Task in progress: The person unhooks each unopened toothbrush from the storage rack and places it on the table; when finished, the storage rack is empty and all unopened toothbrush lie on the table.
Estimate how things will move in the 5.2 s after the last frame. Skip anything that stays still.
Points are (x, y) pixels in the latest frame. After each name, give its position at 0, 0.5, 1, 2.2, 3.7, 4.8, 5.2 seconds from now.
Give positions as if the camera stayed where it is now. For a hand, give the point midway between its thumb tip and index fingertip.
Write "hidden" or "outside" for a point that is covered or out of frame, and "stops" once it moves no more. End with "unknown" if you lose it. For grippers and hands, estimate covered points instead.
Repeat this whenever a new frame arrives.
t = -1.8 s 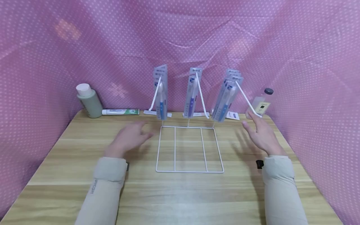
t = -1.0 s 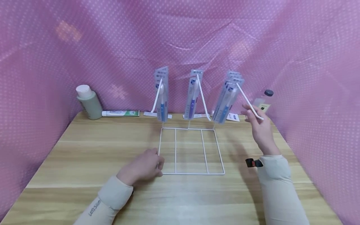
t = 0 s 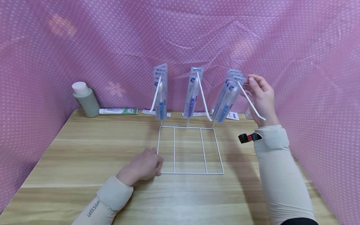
packaged blue toothbrush: (229, 101) (228, 102) (230, 106) (243, 134) (261, 144) (249, 141) (240, 148)
right hand: (245, 78) (239, 80) (240, 83) (255, 110) (274, 118) (248, 115) (238, 123)

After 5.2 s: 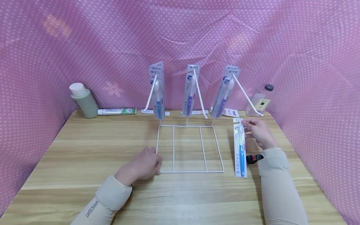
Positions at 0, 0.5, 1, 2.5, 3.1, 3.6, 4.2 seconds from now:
packaged blue toothbrush: (240, 148) (237, 150) (233, 157) (231, 162) (228, 163) stops
right hand: (238, 122) (232, 125) (228, 128) (229, 131) (229, 124) (243, 82) (240, 73)

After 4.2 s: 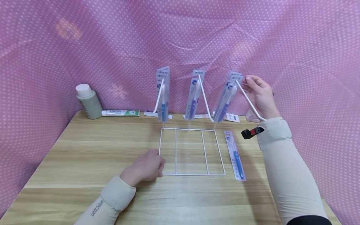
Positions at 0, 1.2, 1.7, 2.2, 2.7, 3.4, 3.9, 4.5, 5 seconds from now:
packaged purple toothbrush: (228, 99) (230, 107) (234, 114) (237, 121) (242, 131) (248, 141) (254, 147) (268, 162) (263, 153)
right hand: (243, 78) (237, 84) (241, 90) (244, 98) (248, 106) (255, 114) (263, 118) (273, 130) (263, 121)

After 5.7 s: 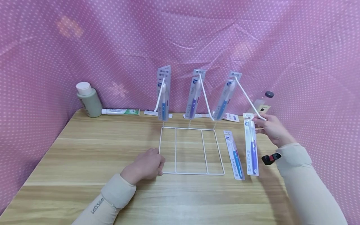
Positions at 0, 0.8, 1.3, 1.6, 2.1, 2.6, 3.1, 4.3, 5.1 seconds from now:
packaged purple toothbrush: (251, 145) (245, 150) (244, 151) (243, 151) (243, 152) (243, 153) (242, 154) (241, 158) (241, 158)
right hand: (248, 119) (237, 133) (237, 133) (237, 133) (238, 133) (238, 134) (238, 135) (237, 122) (241, 77)

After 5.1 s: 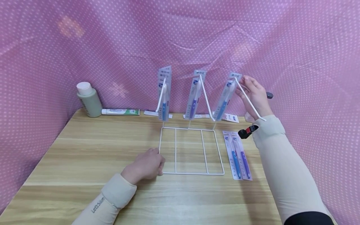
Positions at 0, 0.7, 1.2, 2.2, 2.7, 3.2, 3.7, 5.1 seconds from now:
packaged blue toothbrush: (227, 97) (228, 99) (231, 106) (244, 135) (251, 146) (258, 154) (264, 151) (253, 153)
right hand: (241, 78) (235, 77) (237, 81) (249, 105) (257, 116) (264, 121) (269, 116) (248, 131)

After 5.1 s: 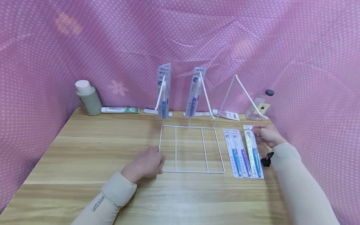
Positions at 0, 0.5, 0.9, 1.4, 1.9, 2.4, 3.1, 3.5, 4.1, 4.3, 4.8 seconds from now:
packaged blue toothbrush: (254, 151) (251, 152) (250, 153) (250, 154) (248, 166) (248, 166) hidden hidden hidden hidden hidden
packaged purple toothbrush: (195, 92) (195, 92) (195, 92) (195, 92) (195, 92) (195, 92) (195, 93) (195, 93) (194, 95) (194, 98) (198, 111)
right hand: (248, 129) (246, 131) (244, 132) (244, 133) (232, 117) (209, 84) (204, 70) (203, 68) (201, 72) (201, 72) (203, 83)

